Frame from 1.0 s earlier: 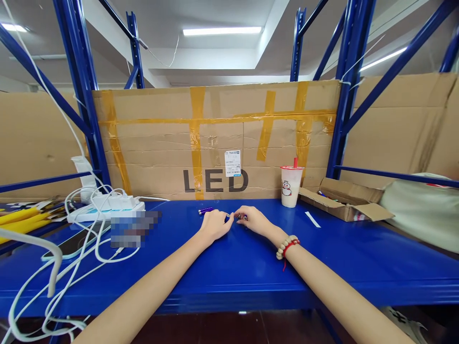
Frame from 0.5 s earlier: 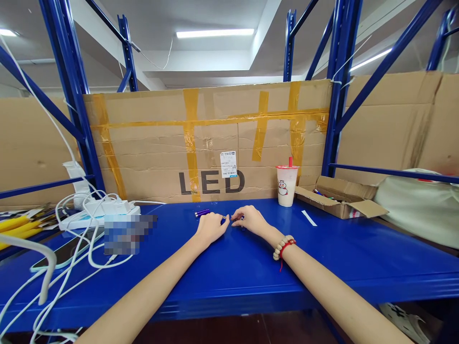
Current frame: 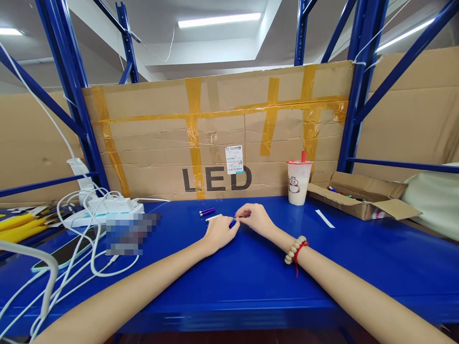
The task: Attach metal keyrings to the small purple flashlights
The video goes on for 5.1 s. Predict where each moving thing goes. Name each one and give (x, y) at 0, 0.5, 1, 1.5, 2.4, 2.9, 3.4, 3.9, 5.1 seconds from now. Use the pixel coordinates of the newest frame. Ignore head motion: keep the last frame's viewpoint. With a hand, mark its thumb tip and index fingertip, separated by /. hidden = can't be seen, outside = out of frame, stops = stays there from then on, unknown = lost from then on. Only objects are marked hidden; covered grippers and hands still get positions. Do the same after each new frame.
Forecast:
small purple flashlight: (232, 224) (232, 223) (232, 223) (235, 216) (236, 214) (237, 221) (237, 219) (235, 214) (236, 219)
bunch of metal keyrings: (242, 217) (247, 220) (249, 221) (250, 219) (250, 222) (249, 221) (251, 221) (252, 220) (250, 224)
left hand: (237, 219)/(231, 233) (242, 220)/(235, 233) (245, 223)/(232, 233) (236, 216)/(238, 219) (236, 217)/(239, 218) (239, 224)/(239, 227) (239, 222)/(243, 221) (236, 215)/(238, 215) (236, 220)/(240, 224)
right hand: (238, 219)/(235, 218) (236, 209)/(236, 208) (235, 208)/(237, 212) (241, 206)/(240, 207) (240, 214)/(240, 214) (242, 224)/(244, 225) (242, 221)/(244, 224) (240, 217)/(242, 214) (239, 218)/(243, 220)

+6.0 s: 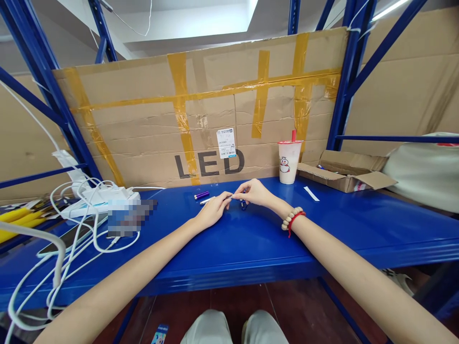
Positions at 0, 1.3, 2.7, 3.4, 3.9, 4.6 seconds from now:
right hand: (230, 198)/(234, 198) (231, 200)/(237, 203) (229, 194)/(236, 206) (231, 188)/(232, 192) (229, 190)/(230, 191) (229, 196)/(234, 199)

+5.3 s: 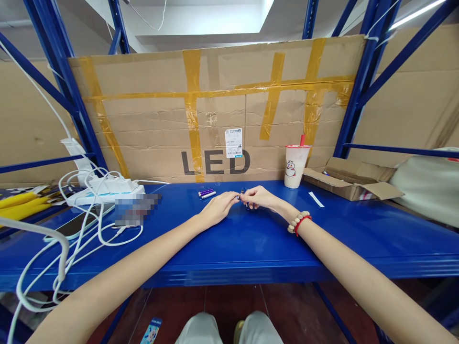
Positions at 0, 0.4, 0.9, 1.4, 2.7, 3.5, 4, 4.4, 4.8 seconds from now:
right hand: (237, 199)/(245, 204) (238, 199)/(243, 206) (236, 191)/(239, 196) (235, 193)/(234, 190) (233, 193)/(238, 199) (237, 194)/(238, 193) (238, 196)/(241, 196) stops

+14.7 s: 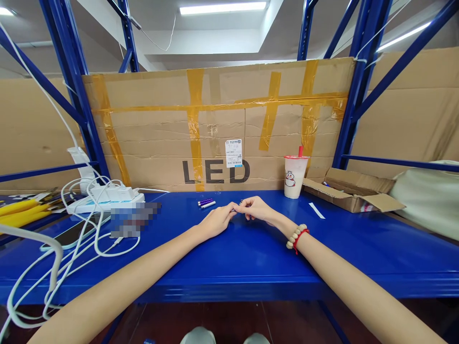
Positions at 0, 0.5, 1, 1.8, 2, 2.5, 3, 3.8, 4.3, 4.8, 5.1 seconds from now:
left hand: (235, 212)/(240, 212) (233, 208)/(235, 211) (235, 208)/(236, 207) (235, 208)/(235, 208) (235, 208)/(236, 208) (236, 209)/(236, 208) (234, 207)/(235, 207) (234, 208)/(235, 212) (234, 210)/(236, 210) (233, 207)/(236, 206) (233, 206)/(236, 202)
right hand: (232, 209)/(240, 213) (230, 206)/(239, 212) (234, 202)/(235, 206) (234, 203)/(233, 205) (234, 205)/(233, 205) (234, 205)/(234, 206) (234, 203)/(233, 202) (235, 208)/(236, 206) (234, 209)/(237, 208) (233, 207)/(235, 206) (234, 204)/(234, 203)

